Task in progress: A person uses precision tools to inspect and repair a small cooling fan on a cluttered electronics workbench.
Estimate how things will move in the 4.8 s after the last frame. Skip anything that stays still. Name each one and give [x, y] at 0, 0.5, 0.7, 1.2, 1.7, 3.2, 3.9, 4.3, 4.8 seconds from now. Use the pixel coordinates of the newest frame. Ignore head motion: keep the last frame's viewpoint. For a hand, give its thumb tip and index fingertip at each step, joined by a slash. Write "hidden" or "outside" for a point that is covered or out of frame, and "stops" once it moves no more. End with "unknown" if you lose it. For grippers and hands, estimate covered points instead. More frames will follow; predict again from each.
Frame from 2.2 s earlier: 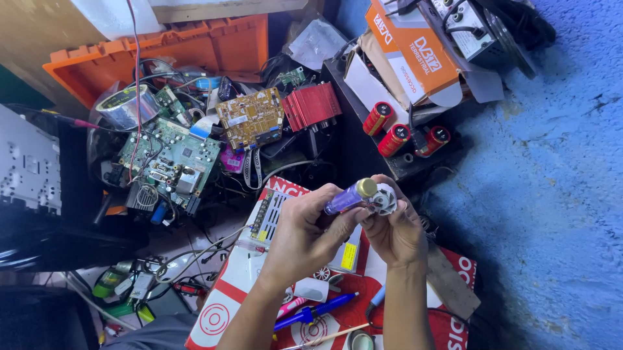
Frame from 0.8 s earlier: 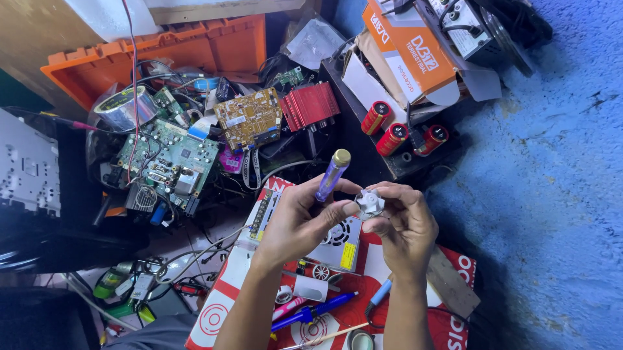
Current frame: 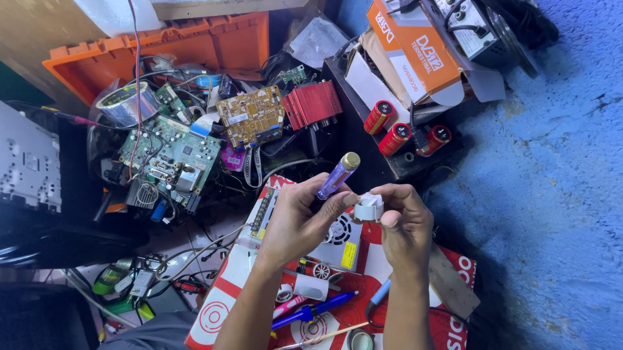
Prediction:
purple tester screwdriver with gold cap: [333, 182] [341, 179] [335, 172] [332, 166] [336, 169] [341, 177] [365, 229] [382, 256] [394, 262]
small white cooling fan: [368, 207] [365, 211] [361, 214] [361, 212] [370, 214] [377, 204] [391, 199] [397, 199] [405, 203]
left hand: [356, 192]/[357, 201] [350, 195]/[352, 214] [347, 196]/[350, 212] [346, 196]/[348, 207] [356, 199]/[358, 207] [357, 203]/[364, 202] [373, 230]/[375, 212] [380, 237]/[384, 228] [384, 247]/[392, 236]
right hand: [392, 219]/[376, 194] [386, 203]/[368, 186] [380, 204]/[362, 186] [349, 236]/[359, 191] [355, 228]/[370, 194] [359, 216]/[380, 185] [378, 207]/[399, 184] [375, 206]/[408, 186] [372, 204]/[417, 191]

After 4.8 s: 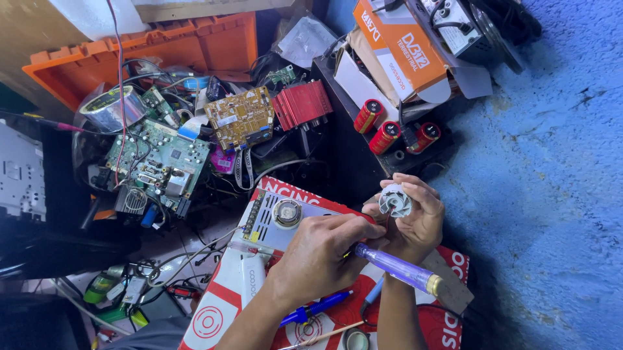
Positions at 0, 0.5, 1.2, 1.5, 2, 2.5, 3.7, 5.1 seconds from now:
purple tester screwdriver with gold cap: [385, 262] [393, 272] [392, 269] [389, 268] [389, 268] [361, 251] [375, 240] [398, 277]
small white cooling fan: [394, 201] [397, 205] [393, 202] [393, 202] [395, 203] [392, 206] [406, 213] [390, 211]
left hand: [374, 246]/[382, 235] [368, 249]/[381, 237] [364, 248]/[382, 236] [361, 248]/[381, 234] [363, 248]/[380, 234] [359, 232]/[366, 223] [371, 244]/[370, 250] [364, 228]/[380, 212]
right hand: [362, 203]/[406, 190] [365, 201]/[409, 195] [367, 201]/[406, 188] [366, 203]/[404, 188] [368, 202]/[407, 190] [370, 211]/[404, 194] [445, 213]/[396, 196] [422, 205]/[381, 205]

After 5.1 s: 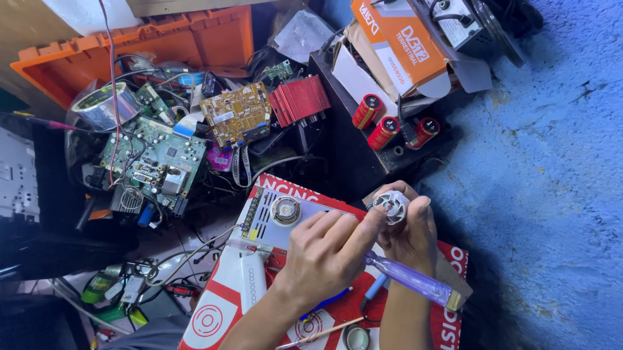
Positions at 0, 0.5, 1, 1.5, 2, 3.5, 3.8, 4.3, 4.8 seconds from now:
purple tester screwdriver with gold cap: [400, 273] [394, 269] [391, 268] [357, 223] [334, 203] [352, 209] [328, 189] [325, 179] [327, 182]
small white cooling fan: [391, 207] [389, 208] [388, 208] [379, 204] [375, 206] [375, 206] [366, 198] [370, 199] [372, 203]
left hand: [365, 225]/[381, 208] [368, 222]/[374, 210] [360, 223]/[371, 223] [365, 219]/[361, 217] [361, 208]/[328, 231] [382, 229]/[369, 181] [364, 214]/[360, 181] [360, 202]/[363, 178] [361, 205]/[365, 185]
right hand: [423, 201]/[381, 201] [420, 193]/[375, 200] [418, 195]/[374, 199] [405, 215]/[375, 190] [401, 209]/[370, 187] [393, 218]/[374, 186] [361, 220]/[376, 189] [354, 214]/[382, 189] [358, 216]/[386, 187]

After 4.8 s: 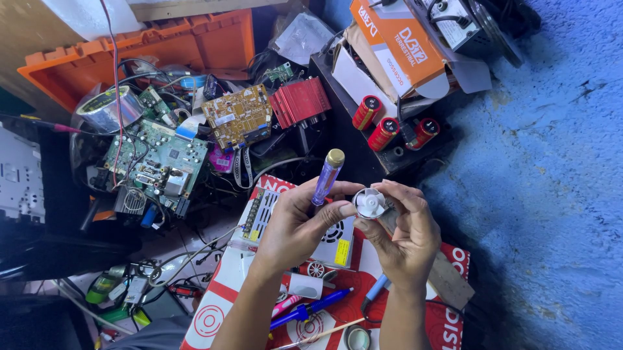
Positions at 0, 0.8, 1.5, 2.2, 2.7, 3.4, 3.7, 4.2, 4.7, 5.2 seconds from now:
purple tester screwdriver with gold cap: [324, 183] [325, 184] [323, 193] [324, 196] [325, 198] [326, 202] [327, 202] [329, 197] [320, 202] [333, 217]
left hand: [358, 206]/[362, 186] [355, 202]/[362, 178] [354, 206]/[364, 180] [354, 209]/[361, 183] [355, 212]/[363, 186] [359, 210]/[357, 211] [360, 209]/[351, 218] [358, 207]/[358, 204] [351, 204]/[352, 203] [348, 203]/[357, 199]
right hand: [356, 217]/[383, 188] [355, 217]/[383, 205] [355, 217]/[379, 203] [354, 217]/[380, 212] [355, 218]/[381, 206] [356, 219]/[383, 209] [356, 219]/[384, 211] [356, 222]/[387, 208] [362, 223]/[378, 190] [359, 218]/[374, 193]

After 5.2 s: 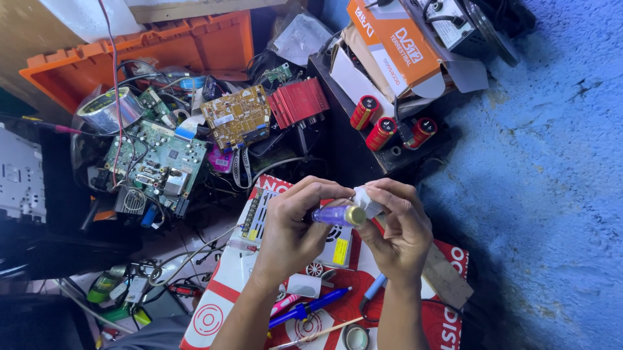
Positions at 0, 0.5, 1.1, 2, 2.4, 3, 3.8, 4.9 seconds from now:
purple tester screwdriver with gold cap: [331, 215] [318, 186] [315, 176] [315, 185] [336, 206] [348, 193] [326, 178] [336, 172]
small white cooling fan: [367, 201] [364, 202] [361, 205] [372, 202] [376, 206] [378, 200] [374, 202] [381, 208]
left hand: [345, 202]/[354, 197] [352, 200]/[357, 191] [348, 205]/[355, 195] [351, 209]/[357, 198] [357, 213]/[353, 209] [358, 205]/[360, 202] [353, 204]/[360, 196] [366, 212]/[373, 205]
right hand: [357, 216]/[371, 191] [351, 218]/[401, 179] [349, 218]/[398, 185] [361, 218]/[404, 179] [379, 225]/[398, 173] [398, 214]/[380, 184] [356, 215]/[422, 179] [364, 215]/[384, 197]

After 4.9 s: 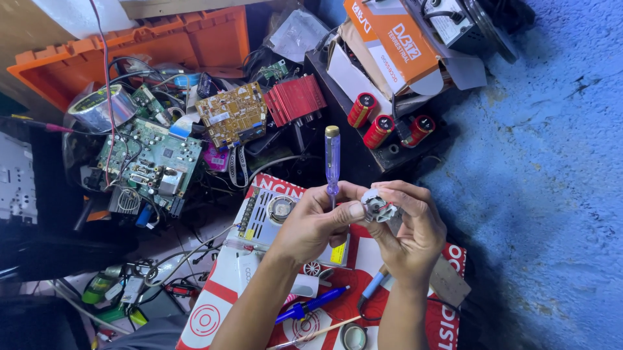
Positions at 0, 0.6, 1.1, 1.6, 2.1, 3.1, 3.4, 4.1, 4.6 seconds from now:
purple tester screwdriver with gold cap: [333, 169] [330, 169] [337, 173] [346, 174] [346, 174] [325, 170] [321, 167] [312, 157] [297, 202]
small white cooling fan: [378, 205] [379, 203] [387, 203] [394, 208] [394, 209] [385, 199] [380, 201] [381, 194] [396, 186]
left hand: [363, 209]/[370, 202] [364, 204]/[375, 201] [370, 207]/[383, 202] [376, 210]/[390, 206] [376, 212]/[391, 205] [370, 200]/[373, 195] [366, 200]/[369, 195] [347, 181]/[346, 169] [344, 191]/[343, 183]
right hand: [361, 213]/[381, 194] [376, 220]/[379, 227] [408, 215]/[400, 191] [414, 214]/[405, 198] [415, 215]/[407, 198] [408, 205]/[405, 179] [398, 213]/[391, 184] [374, 205]/[389, 180] [390, 194]/[405, 172]

